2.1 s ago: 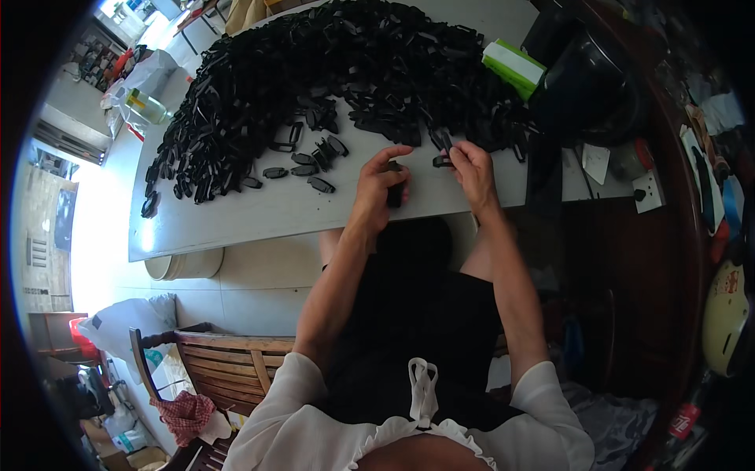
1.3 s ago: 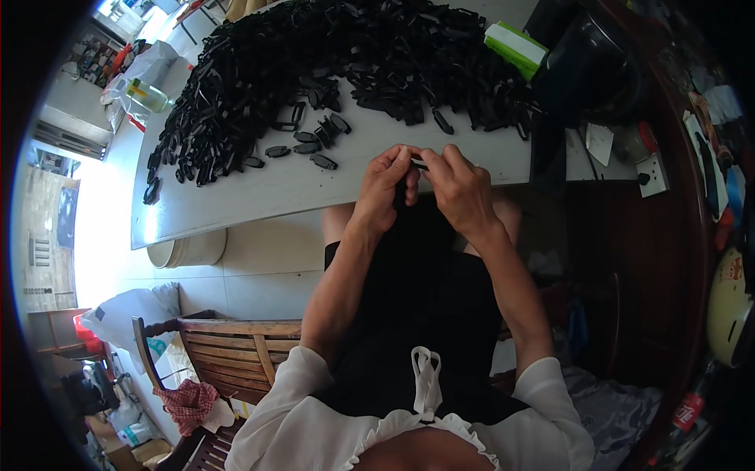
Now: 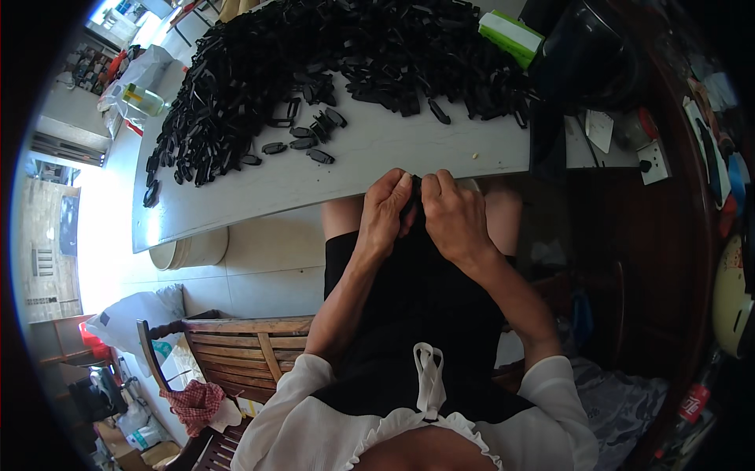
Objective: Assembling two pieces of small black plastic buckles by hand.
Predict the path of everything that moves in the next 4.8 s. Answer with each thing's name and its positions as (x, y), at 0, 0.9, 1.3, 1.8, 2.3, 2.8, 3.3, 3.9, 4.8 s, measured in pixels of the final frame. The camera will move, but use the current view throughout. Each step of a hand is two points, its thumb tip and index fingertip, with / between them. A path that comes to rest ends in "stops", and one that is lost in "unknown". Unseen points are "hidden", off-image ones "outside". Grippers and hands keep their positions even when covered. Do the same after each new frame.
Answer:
black plastic buckle frame: (416, 185) (426, 206) (422, 220) hidden hidden hidden hidden hidden hidden
black plastic buckle insert: (414, 188) (422, 207) (420, 220) hidden hidden hidden hidden hidden hidden
black plastic buckle insert: hidden hidden hidden (415, 232) (419, 226) (416, 222) (415, 213) (421, 202) (426, 209)
left hand: (406, 172)/(415, 195) (423, 203)/(426, 200) (422, 200)/(413, 204) (422, 240)/(430, 222) (419, 215)/(429, 211) (416, 215)/(425, 203) (408, 201)/(421, 194) (416, 210)/(415, 199) (413, 201)/(427, 209)
right hand: (433, 194)/(434, 192) (422, 220)/(431, 226) (418, 232)/(437, 226) (476, 155)/(482, 159) (472, 153)/(477, 155) (442, 196)/(440, 192) (429, 204)/(434, 193) (434, 204)/(429, 203) (436, 206)/(442, 206)

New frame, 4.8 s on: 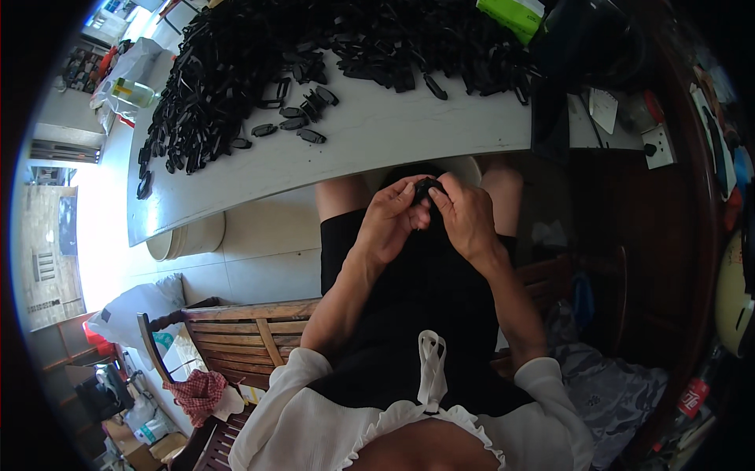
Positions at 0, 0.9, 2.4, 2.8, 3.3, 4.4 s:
black plastic buckle insert: hidden hidden (377, 102) (419, 172) (417, 186) (445, 190)
black plastic buckle frame: hidden hidden (468, 195) (462, 177) (450, 172) (449, 193)
left hand: (409, 180)/(424, 188) (415, 183)/(421, 200) (387, 113)/(378, 98) (428, 183)/(422, 165) (407, 163)/(430, 180) (432, 182)/(451, 179)
right hand: (433, 185)/(439, 185) (432, 193)/(444, 197) (464, 171)/(458, 173) (461, 175)/(450, 168) (448, 174)/(447, 171) (447, 205)/(429, 176)

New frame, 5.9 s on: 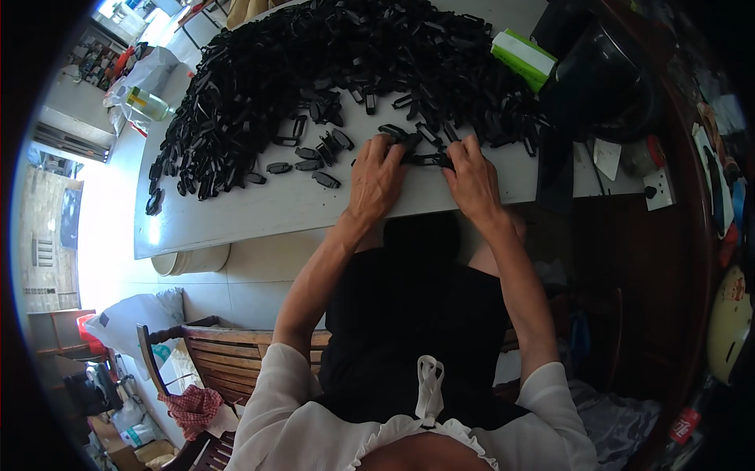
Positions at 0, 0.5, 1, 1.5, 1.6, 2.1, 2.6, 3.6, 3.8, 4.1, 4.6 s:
black plastic buckle insert: hidden (387, 139) (412, 200) (392, 210) (389, 213) (390, 227) (395, 244) (388, 237) (387, 236) (385, 234) (393, 242)
black plastic buckle insert: hidden (468, 138) (444, 188) (396, 198) (393, 201) (399, 195) (409, 214) (436, 267) (441, 257) hidden hidden
black plastic buckle frame: (422, 159) (422, 159) (422, 159) (422, 159) (422, 159) (439, 162) (421, 201) (440, 270) (444, 260) hidden hidden
left hand: (405, 167)/(405, 149) (394, 146)/(394, 139) (427, 205)/(431, 188) (389, 193)/(396, 195) (382, 188)/(394, 198) (393, 190)/(406, 183) (402, 203)/(419, 205) (429, 263)/(436, 250) (434, 260)/(438, 244) (389, 223)/(396, 205) (381, 219)/(411, 219)
right hand: (449, 167)/(455, 154) (466, 146)/(474, 132) (458, 176)/(462, 174) (434, 172)/(430, 177) (439, 161)/(439, 146) (441, 161)/(441, 153) (423, 202)/(430, 196) (447, 278)/(426, 262) (438, 272)/(437, 264) (456, 215)/(457, 199) (459, 166)/(464, 156)

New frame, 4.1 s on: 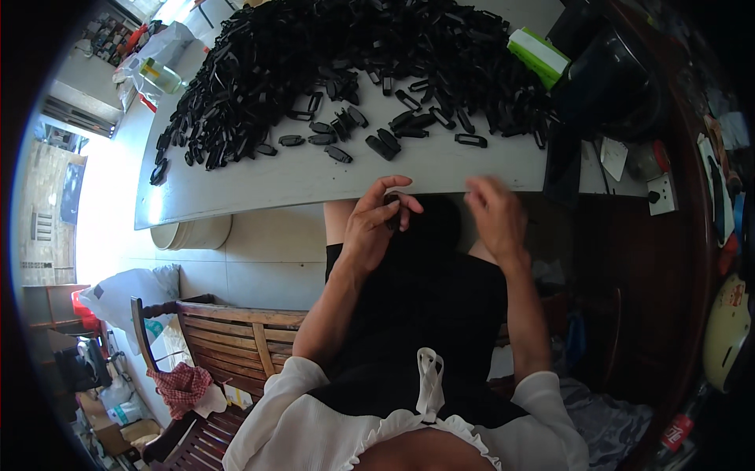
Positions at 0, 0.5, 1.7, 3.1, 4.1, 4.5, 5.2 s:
black plastic buckle insert: (393, 212) (401, 221) (414, 227) hidden hidden hidden hidden
black plastic buckle frame: (471, 140) (467, 147) (418, 227) hidden hidden hidden hidden
black plastic buckle insert: (380, 147) (380, 147) (380, 147) (389, 170) hidden hidden hidden
black plastic buckle frame: hidden hidden hidden hidden (466, 140) (469, 143) (479, 151)
left hand: (398, 202)/(406, 185) (391, 197)/(420, 199) (409, 213)/(419, 228) (399, 176)/(393, 155) (415, 209)/(424, 193) (386, 156)/(396, 140) (451, 141)/(447, 128)
right hand: (463, 201)/(465, 185) (469, 154)/(474, 144) (429, 236)/(432, 237) (418, 144)/(430, 135) (458, 150)/(469, 128) (467, 144)/(472, 130) (484, 137)/(472, 131)

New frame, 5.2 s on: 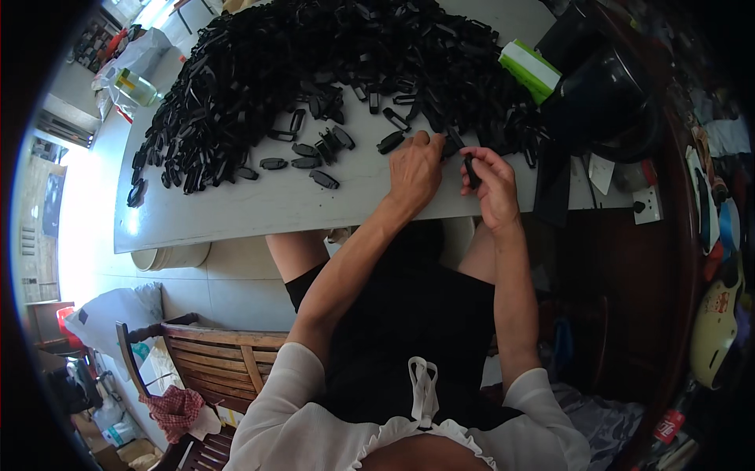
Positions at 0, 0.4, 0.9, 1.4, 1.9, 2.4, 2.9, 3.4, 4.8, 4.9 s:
black plastic buckle insert: hidden (407, 155) (425, 189) (416, 205) (420, 232) hidden hidden hidden hidden hidden
black plastic buckle insert: hidden hidden (397, 183) (388, 198) (388, 224) (379, 225) (390, 228) (406, 225) hidden hidden
black plastic buckle frame: (472, 171) (443, 170) (443, 174) (443, 178) (443, 178) (443, 178) (445, 191) (419, 219) hidden hidden
black plastic buckle frame: (448, 147) (429, 151) (441, 176) (427, 194) (423, 234) hidden hidden hidden hidden hidden
left hand: (442, 159)/(437, 145) (426, 155)/(423, 150) (422, 174)/(432, 175) (417, 193)/(425, 191) (413, 218)/(422, 207) (369, 195)/(406, 207) (385, 207)/(403, 212) (397, 212)/(417, 218) (383, 162)/(400, 148) (386, 169)/(404, 156)
right hand: (477, 156)/(464, 150) (459, 158)/(452, 146) (437, 182)/(440, 171) (439, 205)/(445, 204) (430, 239)/(413, 224) (432, 228)/(439, 230) (440, 190)/(440, 193) (420, 218)/(429, 216) (443, 214)/(445, 214) (436, 157)/(427, 157)

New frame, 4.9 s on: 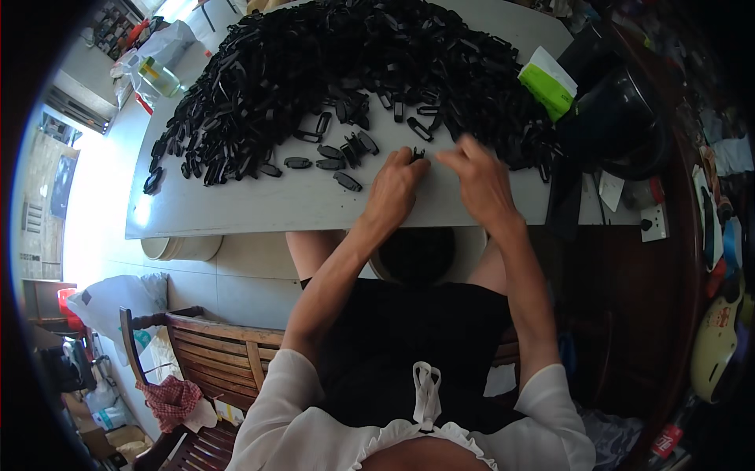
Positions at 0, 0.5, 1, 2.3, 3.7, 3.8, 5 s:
black plastic buckle insert: (416, 155) (406, 186) (397, 194) (418, 210) hidden hidden hidden
black plastic buckle frame: (419, 128) (418, 140) (424, 161) (423, 211) hidden hidden hidden
bunch of black buckle inserts: (346, 155) (346, 155) (346, 155) (346, 155) (386, 148) (387, 147) (408, 180)
black plastic buckle frame: hidden hidden hidden hidden (444, 112) (445, 111) (470, 195)
left hand: (407, 176)/(425, 165) (401, 171)/(416, 179) (389, 173)/(413, 190) (408, 190)/(422, 206) (406, 168)/(419, 136) (404, 163)/(416, 133) (404, 154)/(418, 154)
right hand: (456, 167)/(447, 166) (429, 140)/(422, 140) (421, 168)/(423, 155) (424, 215)/(426, 207) (443, 123)/(448, 113) (441, 124)/(447, 112) (464, 180)/(455, 178)

